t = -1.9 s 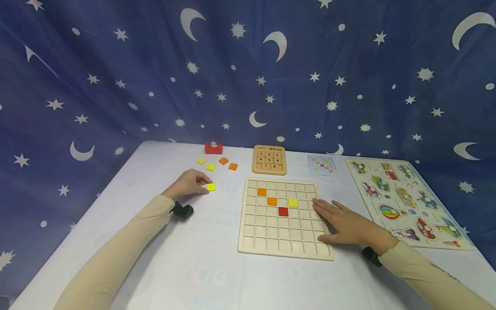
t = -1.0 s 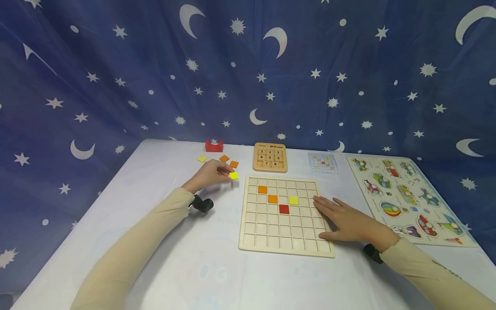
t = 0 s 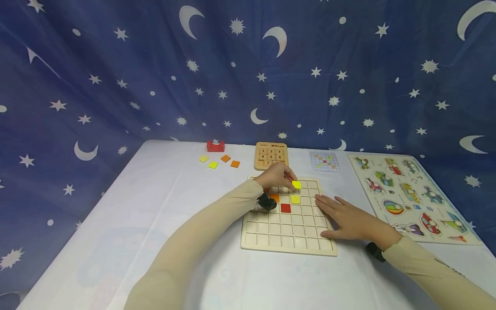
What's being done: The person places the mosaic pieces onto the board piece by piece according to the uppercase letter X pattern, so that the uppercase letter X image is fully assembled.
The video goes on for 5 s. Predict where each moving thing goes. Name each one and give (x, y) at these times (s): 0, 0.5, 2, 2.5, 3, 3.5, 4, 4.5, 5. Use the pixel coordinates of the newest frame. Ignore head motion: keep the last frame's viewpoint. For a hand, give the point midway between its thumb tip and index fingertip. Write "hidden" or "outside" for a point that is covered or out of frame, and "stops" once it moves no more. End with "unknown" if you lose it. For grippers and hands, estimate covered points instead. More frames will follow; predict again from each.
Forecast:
bright yellow square tile: (297, 184) (303, 189) stops
left hand: (294, 186) (300, 190) (280, 178) (242, 161) (230, 160) (235, 165) (231, 163) (225, 162) (215, 164)

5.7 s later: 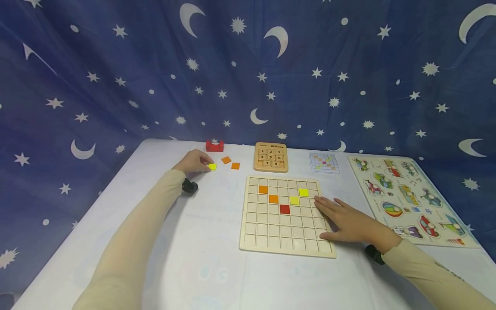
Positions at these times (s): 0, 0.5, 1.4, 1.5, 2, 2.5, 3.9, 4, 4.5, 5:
bright yellow square tile: (212, 166) (228, 169) (270, 210) (272, 214) (274, 218) stops
left hand: (211, 167) (226, 170) (267, 212) (269, 215) (271, 220) (269, 217) (203, 156) (202, 156) (204, 160) (203, 164)

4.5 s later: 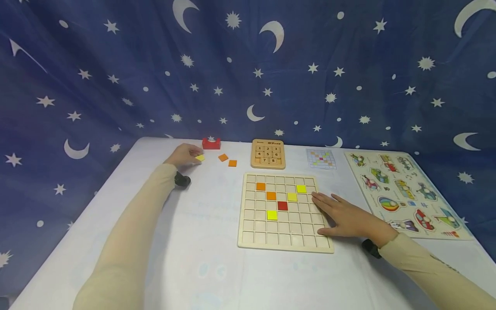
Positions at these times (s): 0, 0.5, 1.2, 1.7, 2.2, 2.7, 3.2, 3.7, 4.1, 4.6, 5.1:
pale yellow square tile: (200, 158) (201, 162) (201, 161) (203, 160) (230, 177) (252, 215) (259, 222) (260, 225) stops
left hand: (201, 158) (200, 162) (199, 162) (202, 161) (230, 179) (251, 217) (258, 224) (255, 226) (253, 215) (224, 165) (218, 157)

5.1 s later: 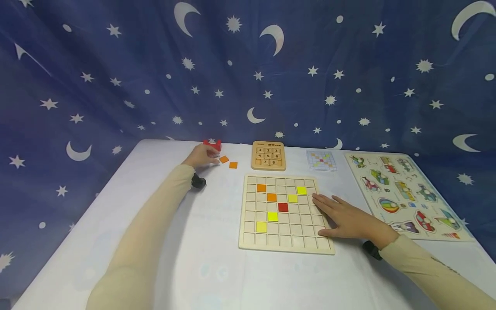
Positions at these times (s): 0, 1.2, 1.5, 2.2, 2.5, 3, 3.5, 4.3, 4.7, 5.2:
orange square tile: (224, 159) (224, 157) (240, 158) (287, 200) (294, 213) (294, 218) stops
left hand: (218, 159) (223, 159) (238, 161) (284, 202) (291, 214) (289, 218) (287, 212) (246, 165) (232, 163) (231, 165)

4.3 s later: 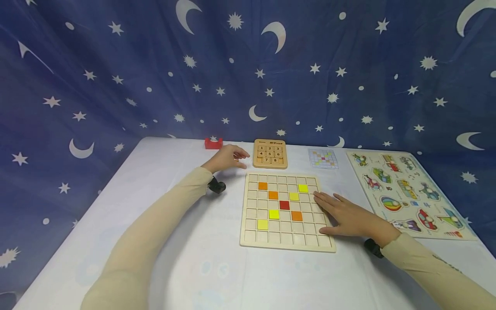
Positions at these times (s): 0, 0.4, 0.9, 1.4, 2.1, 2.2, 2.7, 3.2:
orange square tile: (235, 163) (235, 163) (235, 162) (240, 161) (280, 187) (285, 194) (306, 221) (310, 227)
left hand: (247, 163) (233, 161) (233, 163) (238, 163) (277, 190) (282, 196) (302, 223) (306, 228)

